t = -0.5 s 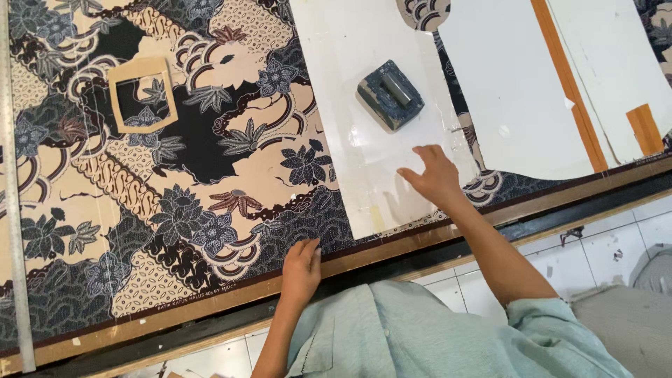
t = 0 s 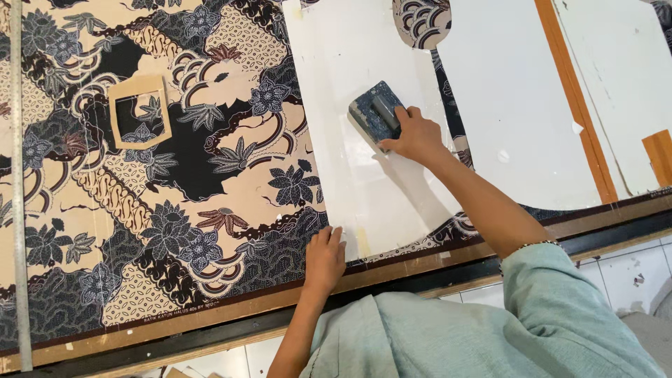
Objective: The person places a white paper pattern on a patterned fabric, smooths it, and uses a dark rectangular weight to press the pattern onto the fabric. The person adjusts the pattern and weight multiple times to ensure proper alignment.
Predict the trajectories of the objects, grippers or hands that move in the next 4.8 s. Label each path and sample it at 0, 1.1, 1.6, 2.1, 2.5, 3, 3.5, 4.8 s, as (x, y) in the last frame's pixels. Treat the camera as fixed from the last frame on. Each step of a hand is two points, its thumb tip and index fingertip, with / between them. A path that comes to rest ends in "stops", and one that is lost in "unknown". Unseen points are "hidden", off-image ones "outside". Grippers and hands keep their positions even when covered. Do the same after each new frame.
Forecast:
dark rectangular weight with handle: (379, 114) (429, 113) (553, 135) (522, 154) stops
left hand: (342, 246)/(339, 229) (350, 250)/(344, 227) (348, 248)/(341, 225) (344, 244)/(337, 222) (288, 130)/(288, 114) (289, 35)/(284, 16) (289, 33)/(285, 19) (290, 34)/(288, 23)
right hand: (380, 148)/(398, 109) (436, 116)/(437, 107) (540, 144)/(574, 134) (503, 171)/(553, 153) (480, 122)/(481, 129) (326, 39)/(325, 32) (292, 5)/(295, 0) (296, 4)/(298, 3)

